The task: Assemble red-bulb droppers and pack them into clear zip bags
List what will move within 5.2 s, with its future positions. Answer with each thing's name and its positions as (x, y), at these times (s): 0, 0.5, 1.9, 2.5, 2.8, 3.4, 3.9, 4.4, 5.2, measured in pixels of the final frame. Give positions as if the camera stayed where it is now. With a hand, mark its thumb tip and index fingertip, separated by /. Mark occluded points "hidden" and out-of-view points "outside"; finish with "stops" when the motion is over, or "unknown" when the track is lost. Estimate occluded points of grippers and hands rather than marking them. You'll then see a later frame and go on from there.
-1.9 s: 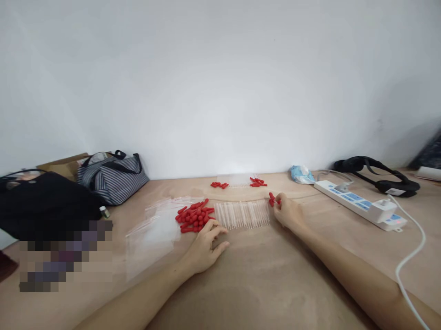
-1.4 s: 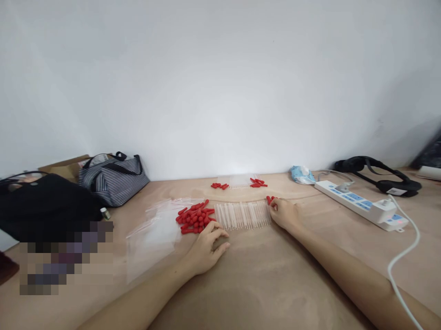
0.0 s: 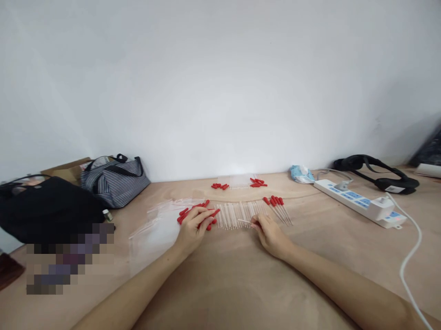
red rubber bulb: (215, 213) (229, 242) (226, 243) (228, 248) (228, 248) (269, 194) (270, 200) stops
clear glass dropper tube: (247, 222) (245, 228) (242, 242) (241, 245) (241, 245) (276, 204) (275, 209) hidden hidden
left hand: (211, 217)/(218, 214) (232, 250)/(234, 239) (232, 243)/(234, 248) (235, 249)/(235, 255) (235, 248)/(235, 254) (227, 240)/(230, 226) (227, 244)/(233, 236) (226, 240)/(226, 241) (199, 211)/(197, 218)
right hand: (255, 224)/(252, 227) (254, 232)/(248, 233) (249, 244)/(244, 248) (248, 247)/(244, 251) (245, 245)/(244, 251) (273, 203)/(273, 201) (273, 207)/(276, 207) (267, 209)/(269, 211) (262, 205)/(263, 209)

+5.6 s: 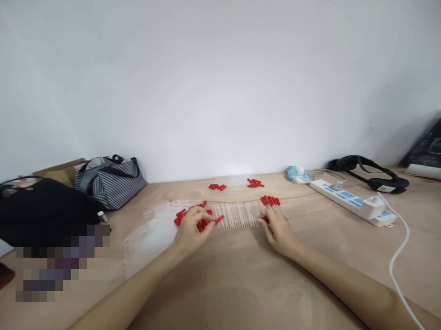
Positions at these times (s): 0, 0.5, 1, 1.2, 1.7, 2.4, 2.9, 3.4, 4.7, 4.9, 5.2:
red rubber bulb: (218, 220) (226, 240) (224, 234) (224, 234) (224, 245) (225, 244) (270, 195) stops
clear glass dropper tube: (258, 218) (244, 234) (238, 235) (237, 235) (239, 245) (237, 244) (276, 205) (274, 208) hidden hidden hidden
red rubber bulb: hidden hidden hidden hidden hidden hidden hidden hidden (229, 238) (231, 247) (229, 246)
clear glass dropper tube: hidden hidden hidden hidden hidden hidden hidden hidden (251, 223) (247, 232) (245, 235)
left hand: (210, 221)/(211, 225) (229, 245)/(230, 243) (225, 237)/(226, 236) (227, 237)/(231, 238) (230, 246)/(232, 252) (231, 245)/(234, 249) (228, 247)/(228, 248) (228, 247)/(229, 247) (224, 239)/(225, 240) (227, 252)/(229, 246) (233, 247)/(236, 249)
right hand: (261, 220)/(260, 223) (251, 238)/(249, 241) (246, 240)/(242, 242) (245, 240)/(241, 244) (246, 246)/(243, 250) (242, 248)/(240, 249) (274, 202)/(275, 202) (270, 205)/(270, 208) (257, 225)/(255, 228) (253, 236)/(248, 234) (252, 237)/(247, 239)

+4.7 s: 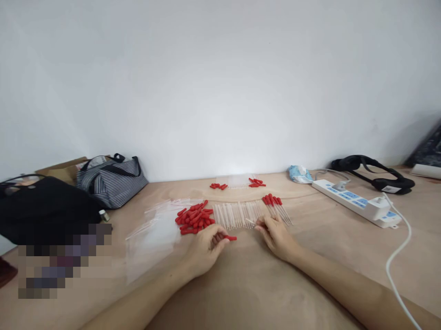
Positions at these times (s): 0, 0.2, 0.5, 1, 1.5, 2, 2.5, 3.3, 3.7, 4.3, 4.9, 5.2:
red rubber bulb: (230, 238) (232, 248) (231, 246) (228, 238) (227, 244) (228, 249) (229, 249) (277, 198) stops
clear glass dropper tube: (253, 223) (248, 232) (247, 235) (242, 238) (240, 245) (241, 247) (239, 248) (283, 208) hidden hidden hidden hidden
red rubber bulb: hidden hidden hidden hidden hidden hidden hidden hidden hidden (191, 213) (228, 240) (229, 246)
clear glass dropper tube: hidden hidden hidden hidden hidden hidden hidden hidden hidden hidden (254, 207) (247, 230)
left hand: (225, 239)/(227, 240) (228, 252)/(230, 246) (235, 247)/(237, 249) (231, 240)/(234, 240) (231, 245)/(234, 250) (234, 250)/(236, 256) (234, 250)/(238, 254) (228, 248)/(233, 245) (228, 248)/(233, 245) (197, 216)/(192, 219) (221, 240)/(221, 243) (230, 249)/(232, 243)
right hand: (258, 225)/(257, 228) (255, 236)/(249, 235) (254, 238)/(249, 239) (250, 244)/(246, 246) (248, 246)/(244, 250) (247, 247)/(244, 253) (243, 251)/(244, 252) (278, 204)/(279, 204) (270, 205)/(271, 208) (267, 209)/(269, 211) (256, 209)/(256, 212) (254, 236)/(245, 234)

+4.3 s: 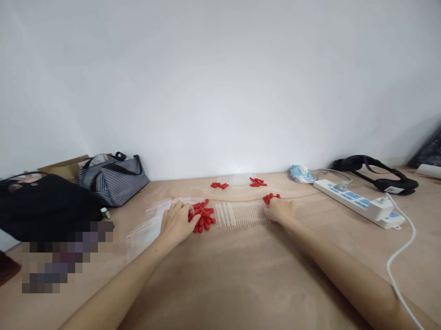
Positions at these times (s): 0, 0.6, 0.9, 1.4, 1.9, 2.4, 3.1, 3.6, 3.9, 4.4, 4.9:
red rubber bulb: (192, 212) (228, 239) (229, 245) (227, 236) (227, 240) (227, 247) (229, 245) (233, 234) (264, 196) (261, 199) (261, 200)
clear glass dropper tube: hidden (255, 206) (247, 229) (242, 234) (240, 241) (241, 245) (240, 244) (248, 237) (269, 206) (266, 207) hidden
left hand: (198, 215)/(193, 217) (222, 239)/(221, 242) (230, 247)/(232, 242) (229, 237)/(230, 238) (232, 242)/(235, 245) (234, 248)/(236, 252) (231, 248)/(238, 248) (229, 248)/(230, 229) (227, 245)/(231, 232) (228, 247)/(232, 243) (212, 221)/(214, 226)
right hand: (268, 208)/(270, 211) (257, 208)/(257, 211) (255, 235)/(245, 233) (250, 238)/(245, 240) (249, 244)/(243, 248) (249, 246)/(245, 252) (245, 246)/(245, 248) (253, 235)/(248, 236) (268, 205)/(268, 204) (266, 206)/(267, 210) (265, 206)/(266, 209)

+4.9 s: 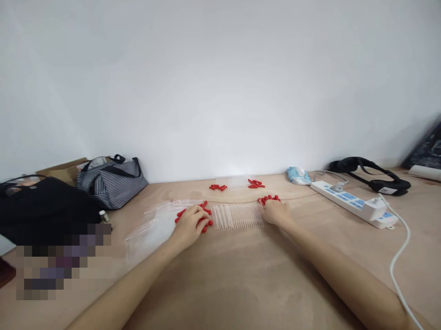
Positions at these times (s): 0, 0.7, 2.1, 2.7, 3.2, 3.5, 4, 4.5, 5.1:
red rubber bulb: (205, 213) (217, 219) (224, 237) (226, 249) (226, 245) (244, 207) (262, 199) stops
clear glass dropper tube: hidden (249, 219) (236, 237) (237, 246) (236, 245) (253, 216) (266, 208) (265, 209) hidden
left hand: (211, 223)/(213, 227) (214, 219)/(214, 217) (227, 239)/(232, 242) (231, 248)/(231, 256) (230, 248)/(233, 254) (225, 247)/(223, 222) (225, 248)/(228, 237) (226, 249)/(228, 245) (203, 214)/(198, 214)
right hand: (263, 207)/(264, 210) (258, 226)/(249, 224) (244, 242)/(238, 244) (244, 246)/(239, 251) (241, 249)/(239, 251) (257, 221)/(254, 222) (265, 206)/(268, 211) (260, 209)/(265, 214) (260, 211)/(261, 212)

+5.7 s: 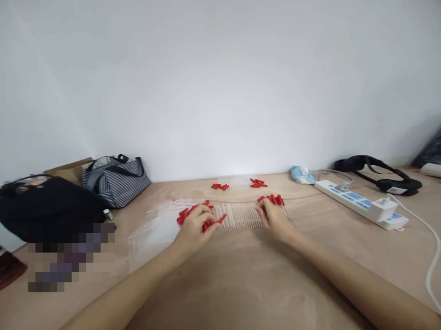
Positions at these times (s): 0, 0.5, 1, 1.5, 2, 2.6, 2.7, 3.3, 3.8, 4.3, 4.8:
red rubber bulb: (220, 219) (229, 245) (227, 237) (225, 242) (226, 247) (231, 250) (230, 249) (267, 197) stops
clear glass dropper tube: (259, 207) (246, 236) (241, 235) (239, 243) (240, 246) (242, 247) (242, 247) (272, 208) (269, 208) hidden hidden
red rubber bulb: hidden hidden hidden hidden hidden hidden hidden hidden hidden (191, 213) (214, 215)
left hand: (216, 224)/(215, 228) (234, 251)/(233, 244) (228, 239)/(230, 237) (231, 243)/(233, 248) (233, 248)/(234, 254) (233, 252)/(236, 256) (233, 252)/(237, 255) (229, 249)/(231, 242) (230, 249)/(232, 249) (200, 213)/(194, 217) (211, 219)/(207, 224)
right hand: (258, 210)/(258, 214) (255, 239)/(255, 244) (252, 240)/(244, 239) (250, 247)/(244, 249) (246, 247)/(243, 253) (247, 248)/(244, 251) (247, 249)/(244, 251) (270, 206)/(271, 206) (261, 207)/(265, 214) (259, 207)/(262, 213) (258, 211)/(258, 216)

